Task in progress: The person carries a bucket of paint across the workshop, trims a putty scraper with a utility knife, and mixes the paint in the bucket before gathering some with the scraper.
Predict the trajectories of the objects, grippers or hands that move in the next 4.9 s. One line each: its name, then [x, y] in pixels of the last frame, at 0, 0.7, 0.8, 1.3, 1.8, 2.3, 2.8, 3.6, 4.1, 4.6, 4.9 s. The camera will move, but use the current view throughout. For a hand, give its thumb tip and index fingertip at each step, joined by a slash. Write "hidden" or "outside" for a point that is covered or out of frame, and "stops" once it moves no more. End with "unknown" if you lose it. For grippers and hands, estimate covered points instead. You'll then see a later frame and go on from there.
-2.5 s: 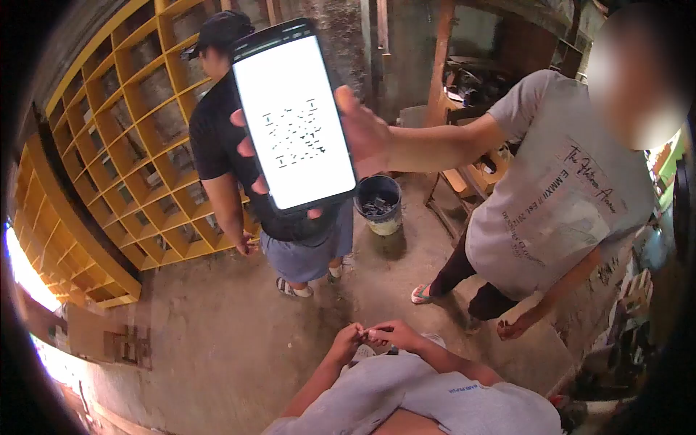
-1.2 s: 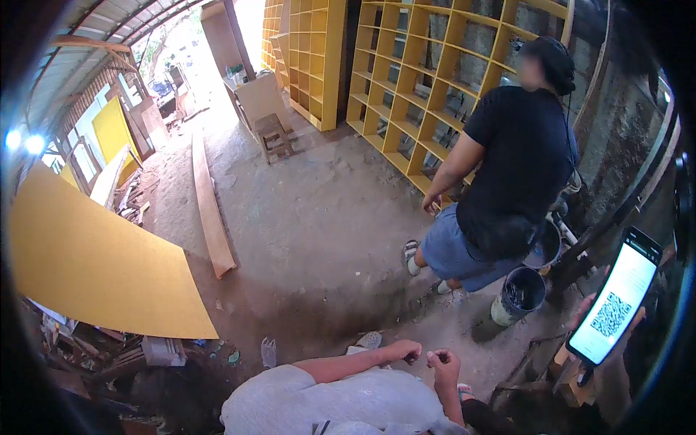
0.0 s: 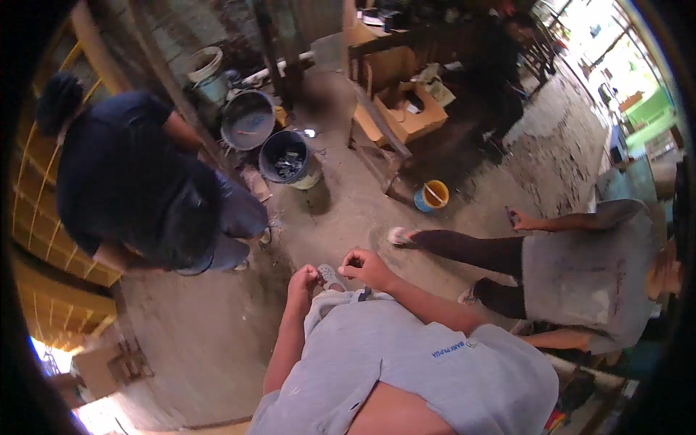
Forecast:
small blue bucket with yellow paint: [432, 196] [432, 196] [432, 196] [432, 196] [431, 200] [374, 251] [258, 374] outside outside outside outside
left hand: [313, 274]/[316, 277] [356, 232]/[355, 237] [351, 250]/[350, 257] [377, 260]/[377, 261] [386, 314]/[386, 316] [373, 331]/[371, 330] [269, 398]/[273, 399] outside outside outside outside
right hand: [340, 271]/[344, 269] [430, 214]/[428, 214] [434, 211]/[434, 209] [438, 203]/[445, 193] [429, 196]/[434, 197] [384, 276]/[385, 270] [236, 400]/[238, 395] outside outside outside outside

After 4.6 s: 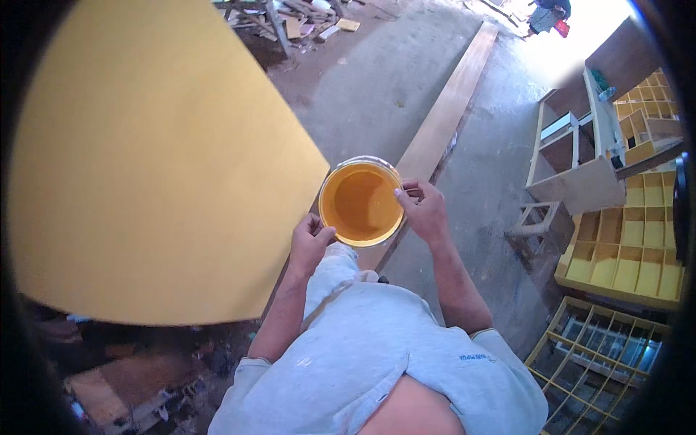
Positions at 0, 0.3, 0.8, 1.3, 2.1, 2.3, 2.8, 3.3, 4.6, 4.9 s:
small blue bucket with yellow paint: [362, 201] [353, 108] [327, 40] [277, 27] [210, 24] [199, 19] [188, 9] outside outside outside
left hand: [329, 232]/[324, 231] [325, 117]/[322, 118] [311, 43]/[309, 46] [269, 27]/[271, 29] [203, 16]/[203, 17] [192, 12]/[192, 13] [179, 7]/[181, 9] outside outside outside
right hand: [398, 193]/[404, 188] [377, 86]/[382, 85] [342, 14]/[345, 14] outside outside outside outside outside outside outside

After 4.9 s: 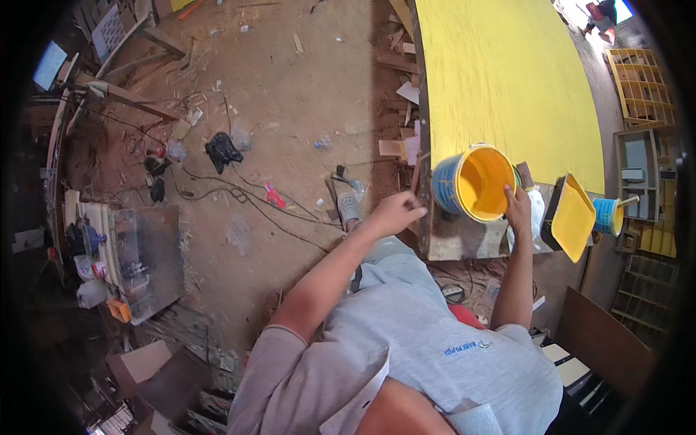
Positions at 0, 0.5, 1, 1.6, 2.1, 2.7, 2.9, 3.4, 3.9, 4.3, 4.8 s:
small blue bucket with yellow paint: [475, 184] [496, 113] [492, 103] hidden hidden hidden hidden hidden hidden hidden hidden
left hand: [423, 212]/[414, 209] [247, 267]/[245, 273] [217, 242]/[219, 246] [167, 255]/[171, 259] [156, 253]/[162, 258] [117, 238]/[122, 241] [108, 220]/[112, 221] [90, 190]/[95, 193] [92, 189]/[97, 190] [93, 185]/[98, 185] [50, 164]/[51, 166]
right hand: [507, 183]/[504, 189] [521, 128]/[513, 137] [478, 115]/[471, 126] [197, 125]/[200, 123] [141, 147]/[143, 144] [97, 163]/[99, 161] [96, 156]/[97, 154] [90, 148]/[91, 146] [85, 150]/[86, 148] [75, 155]/[76, 153] [71, 147]/[72, 146]

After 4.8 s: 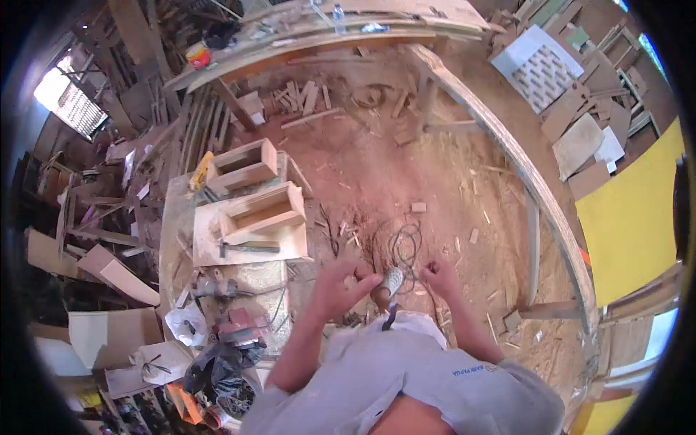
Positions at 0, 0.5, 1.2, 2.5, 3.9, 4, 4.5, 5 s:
narrow scraper with white-crusted handle: hidden hidden hidden hidden [200, 216] [209, 213] [257, 170] [336, 147]
left hand: [375, 283]/[366, 283] [416, 11]/[438, 23] [302, 105]/[303, 108] [220, 272]/[221, 275] [201, 239]/[203, 237] [211, 231]/[213, 231] [275, 170]/[272, 180] [339, 138]/[339, 154]
right hand: [422, 273]/[424, 272] [429, 182]/[433, 183] [321, 92]/[321, 90] [164, 79]/[154, 82] [201, 183]/[200, 188] [208, 185]/[208, 190] [233, 161]/[238, 169] [326, 140]/[334, 144]

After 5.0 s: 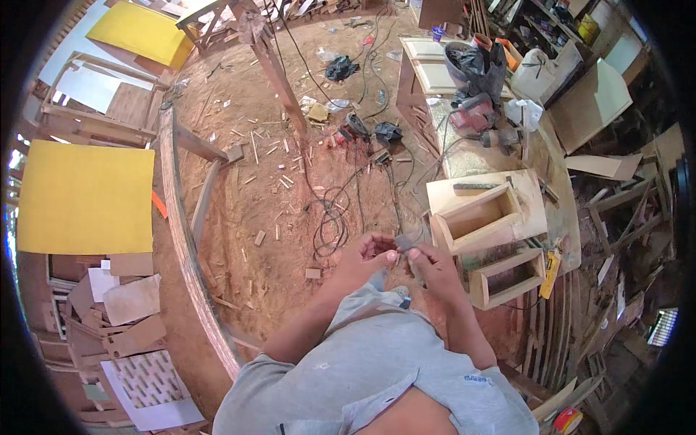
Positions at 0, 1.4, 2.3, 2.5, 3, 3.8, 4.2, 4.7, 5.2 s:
narrow scraper with white-crusted handle: [398, 246] [477, 157] hidden hidden hidden hidden hidden hidden hidden
wide green-stained putty scraper: hidden hidden [414, 33] [414, 33] [413, 30] outside outside outside outside
left hand: [395, 255]/[395, 240] [325, 90]/[324, 96] [383, 32]/[381, 35] [382, 21]/[380, 25] [363, 6]/[361, 9] outside outside outside outside
right hand: [411, 253]/[402, 255] [470, 153]/[485, 158] [403, 32]/[409, 33] [396, 23]/[407, 26] [405, 29]/[421, 34] outside [494, 48]/[499, 49] [495, 47]/[499, 49] outside

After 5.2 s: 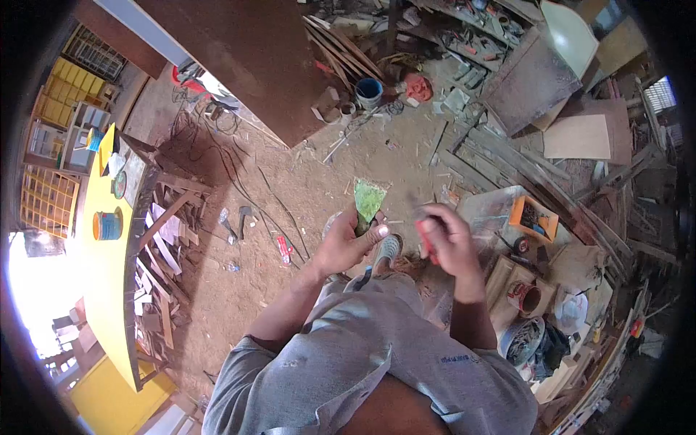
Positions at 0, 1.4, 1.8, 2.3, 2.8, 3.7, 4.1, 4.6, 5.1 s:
wide green-stained putty scraper: [368, 203] [245, 247] [274, 260] [281, 263] [288, 261] [279, 244] [285, 252] [303, 261] [270, 242]
red utility knife: [426, 237] [346, 237] [301, 259] [307, 262] [343, 175] [313, 236] [342, 204] [369, 168] [320, 242]
left hand: [385, 226]/[379, 222] [251, 251]/[264, 260] [290, 272]/[290, 270] [296, 271]/[281, 286] [295, 263]/[289, 283] [286, 250]/[279, 268] [286, 266]/[289, 270] [298, 274]/[297, 277] [275, 257]/[270, 252]
right hand: [426, 222]/[422, 213] [327, 222]/[330, 217] [301, 272]/[309, 248] [309, 273]/[324, 256] [328, 191]/[353, 189] [305, 239]/[321, 229] [329, 214]/[350, 207] [375, 181]/[383, 176] [316, 251]/[336, 241]

